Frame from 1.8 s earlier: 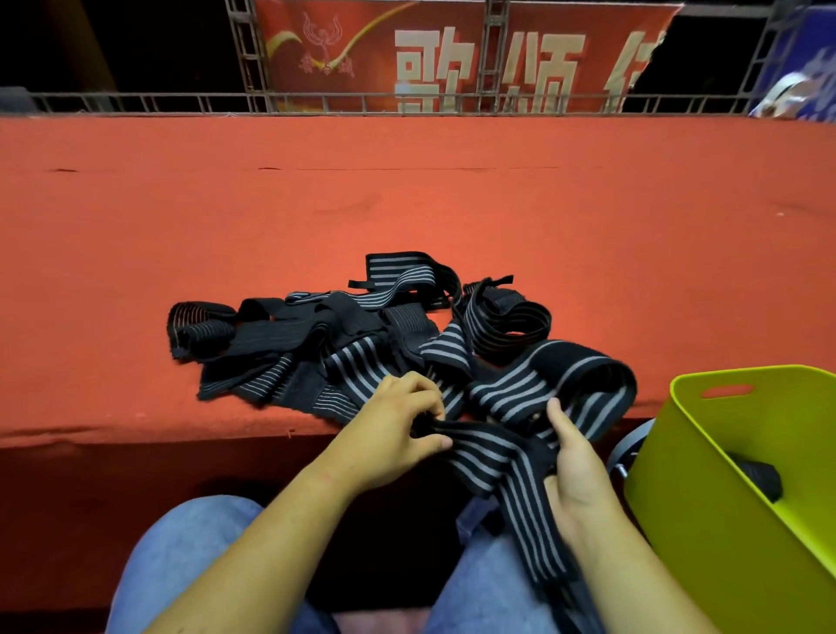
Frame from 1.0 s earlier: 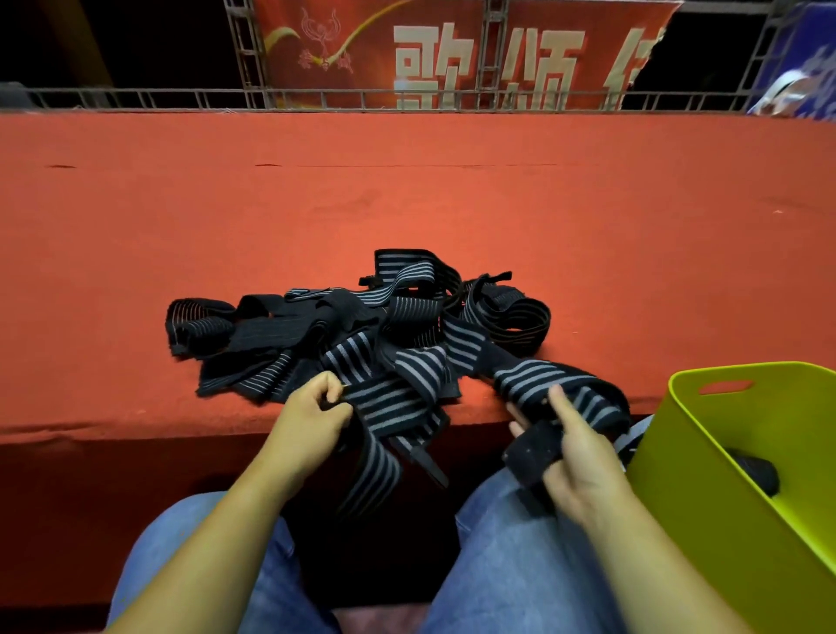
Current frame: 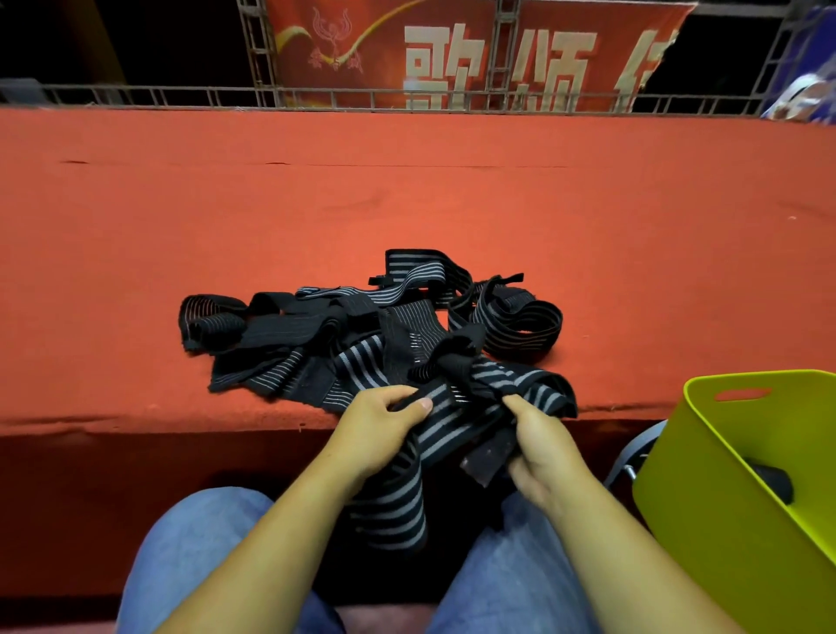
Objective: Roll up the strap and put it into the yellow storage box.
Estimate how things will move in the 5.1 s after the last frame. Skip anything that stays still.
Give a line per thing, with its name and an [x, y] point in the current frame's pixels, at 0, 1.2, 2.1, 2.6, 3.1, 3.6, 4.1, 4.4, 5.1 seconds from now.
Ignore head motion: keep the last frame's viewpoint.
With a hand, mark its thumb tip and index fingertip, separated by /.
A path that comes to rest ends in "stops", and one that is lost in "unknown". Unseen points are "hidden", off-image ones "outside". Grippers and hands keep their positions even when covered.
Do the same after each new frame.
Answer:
black strap with wide grey stripes: [464, 412] [511, 435] [483, 416] [484, 398] [469, 416] [490, 424] [483, 416] [483, 425] [531, 421]
left hand: [427, 400]/[437, 404] [363, 382]/[369, 379] [418, 406]/[433, 386] [423, 373]/[398, 385] [400, 379]/[402, 379] [325, 353]/[323, 359] [425, 408]/[447, 357] [440, 404]/[436, 400] [384, 392]/[382, 376]
right hand: [495, 396]/[479, 393] [526, 408]/[514, 404] [488, 399]/[479, 396] [454, 391]/[458, 379] [477, 389]/[475, 395] [521, 376]/[503, 402] [495, 396]/[470, 403] [495, 391]/[468, 399] [584, 369]/[535, 366]

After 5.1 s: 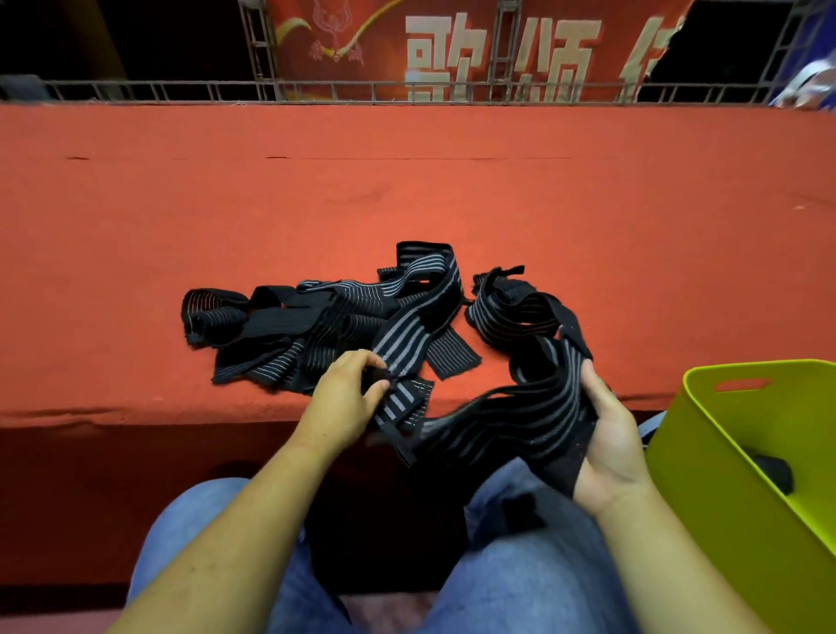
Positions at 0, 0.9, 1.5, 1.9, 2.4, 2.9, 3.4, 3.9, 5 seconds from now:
black strap with wide grey stripes: [529, 412] [462, 461] [416, 465] [393, 470] [395, 457] [406, 438] [394, 425] [390, 425] [344, 462]
tangled bunch of black striped straps: [347, 327] [322, 335] stops
left hand: [384, 384]/[382, 369] [424, 464]/[450, 462] [362, 469]/[366, 439] [356, 455]/[355, 429] [312, 442]/[322, 430] [276, 429]/[289, 407] [314, 449]/[305, 396] [362, 448]/[355, 455] [334, 411]/[354, 430]
right hand: [582, 360]/[533, 357] [494, 388]/[446, 407] [436, 427]/[427, 409] [390, 453]/[398, 431] [491, 412]/[440, 416] [534, 406]/[484, 409] [507, 396]/[454, 391] [471, 408]/[407, 416] [354, 442]/[358, 404]

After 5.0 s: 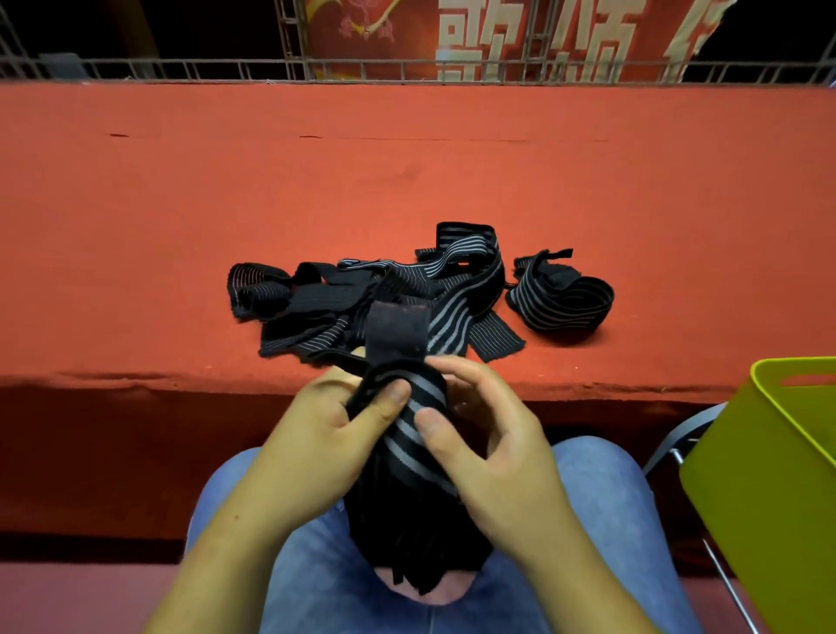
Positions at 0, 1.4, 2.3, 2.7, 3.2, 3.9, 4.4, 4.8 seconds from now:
black strap with wide grey stripes: [411, 431] [430, 438] [428, 440] [425, 438] [422, 442] [434, 442] [447, 445] [451, 447]
left hand: [402, 381]/[419, 402] [429, 398]/[448, 380] [434, 399]/[405, 330] [433, 375]/[437, 361] [428, 367]/[435, 361] [439, 394]/[434, 346] [448, 412]/[451, 366] [432, 409]/[455, 375]
right hand: [424, 413]/[425, 375] [452, 401]/[453, 398] [452, 406]/[446, 400] [443, 418]/[437, 403] [433, 417]/[429, 435] [450, 410]/[432, 419] [469, 403]/[443, 420] [476, 399]/[441, 424]

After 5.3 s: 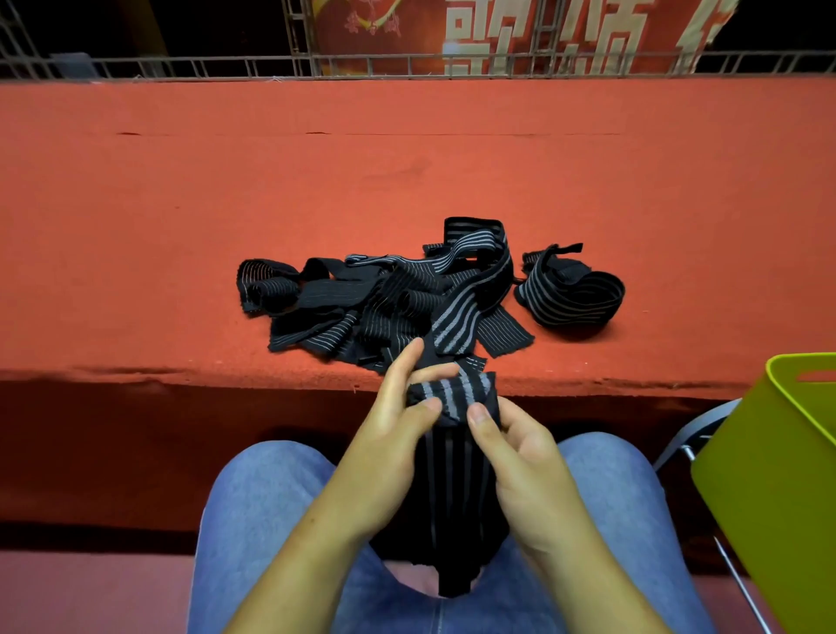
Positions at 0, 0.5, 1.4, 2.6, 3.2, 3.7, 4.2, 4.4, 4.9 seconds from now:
black strap with wide grey stripes: [455, 425] [457, 419] [455, 426] [464, 428] [466, 422] [469, 425] [467, 418] [472, 424] [466, 428]
left hand: [434, 406]/[427, 341] [454, 416]/[447, 356] [426, 427]/[454, 409] [452, 433]/[470, 404] [474, 437]/[452, 355] [468, 430]/[459, 384] [452, 432]/[461, 388] [449, 440]/[471, 398] [464, 426]/[448, 371]
right hand: [470, 402]/[448, 395] [471, 405]/[454, 388] [462, 400]/[440, 409] [470, 408]/[449, 406] [473, 430]/[464, 395] [476, 432]/[472, 375] [472, 397]/[448, 388] [474, 393]/[449, 394] [468, 428]/[465, 383]

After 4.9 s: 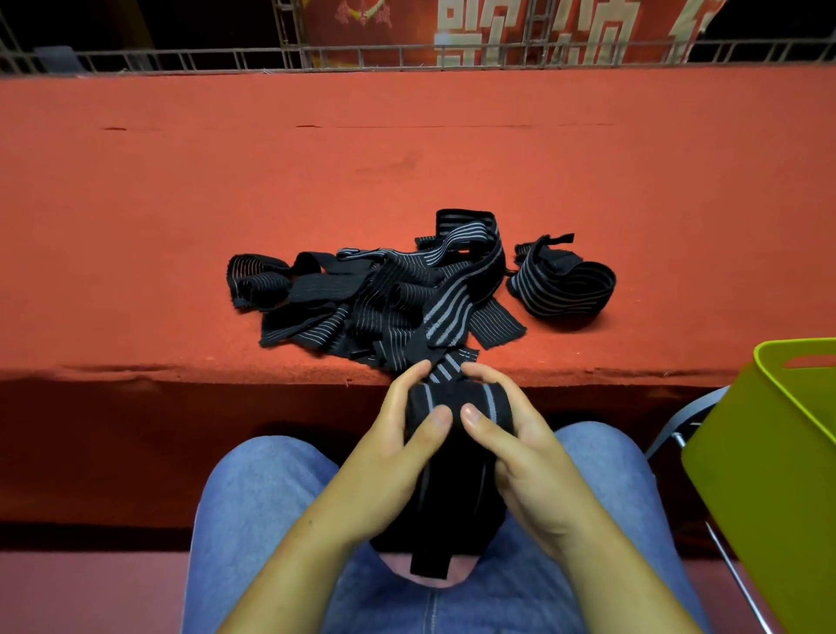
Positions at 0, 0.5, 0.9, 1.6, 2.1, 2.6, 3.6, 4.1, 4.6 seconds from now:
black strap with wide grey stripes: [457, 418] [457, 411] [460, 404] [473, 411] [459, 400] [462, 400] [459, 413] stops
left hand: [455, 416]/[439, 362] [444, 418]/[443, 372] [441, 428]/[451, 373] [457, 442]/[442, 366] [444, 407]/[441, 364] [443, 426]/[448, 369] [450, 401]/[450, 380] [448, 436]/[437, 366] [448, 452]/[448, 371]
right hand: [459, 418]/[457, 374] [460, 422]/[471, 353] [469, 393]/[447, 379] [470, 425]/[477, 372] [449, 412]/[467, 359] [458, 389]/[450, 375] [451, 432]/[463, 364] [453, 402]/[467, 354] [468, 400]/[458, 380]

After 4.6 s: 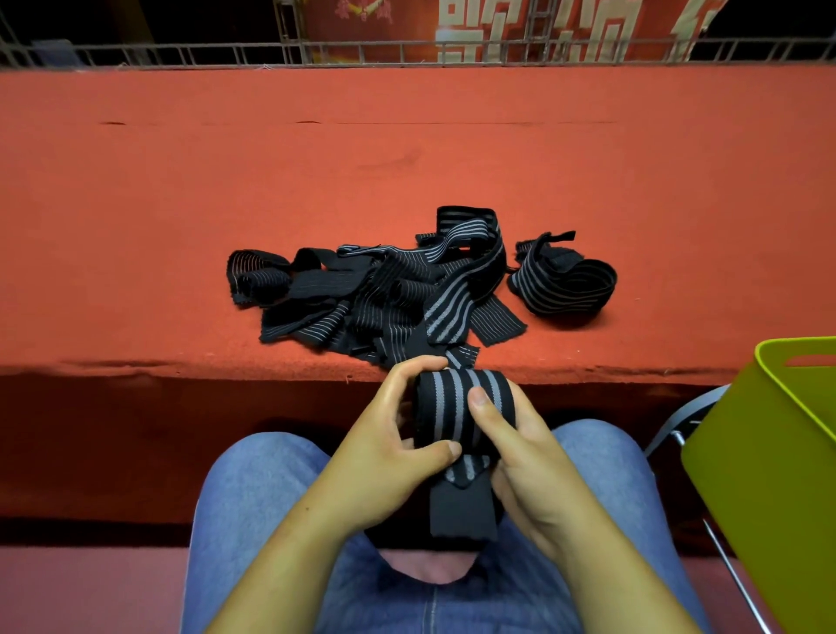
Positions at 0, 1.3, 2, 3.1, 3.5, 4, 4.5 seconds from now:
black strap with wide grey stripes: [464, 412] [463, 419] [495, 407] [799, 383] outside outside outside
left hand: [449, 449]/[449, 368] [457, 450]/[456, 370] [490, 416]/[483, 378] [812, 415]/[788, 335] outside outside outside
right hand: [469, 397]/[459, 377] [476, 414]/[466, 367] [504, 420]/[500, 357] [800, 417]/[771, 359] outside outside outside/[829, 467]

